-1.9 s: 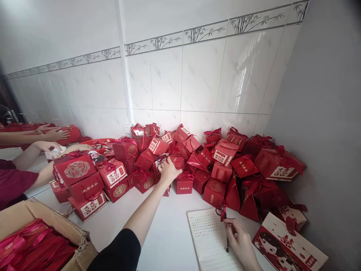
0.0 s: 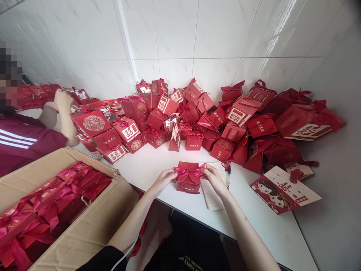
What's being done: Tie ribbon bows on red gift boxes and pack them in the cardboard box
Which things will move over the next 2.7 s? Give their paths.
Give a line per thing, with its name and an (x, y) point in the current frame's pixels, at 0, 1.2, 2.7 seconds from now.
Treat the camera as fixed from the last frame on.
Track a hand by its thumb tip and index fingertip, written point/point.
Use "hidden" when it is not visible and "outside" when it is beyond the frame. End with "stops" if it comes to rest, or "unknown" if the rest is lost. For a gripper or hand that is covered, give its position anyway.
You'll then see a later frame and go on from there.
red gift box with ribbon bow and rope handle: (188, 178) (203, 192) (209, 195)
left hand: (177, 173)/(178, 177) (191, 187)/(187, 192) (204, 200)/(203, 204)
right hand: (200, 168)/(203, 173) (221, 186)/(226, 195) (221, 181)/(221, 190)

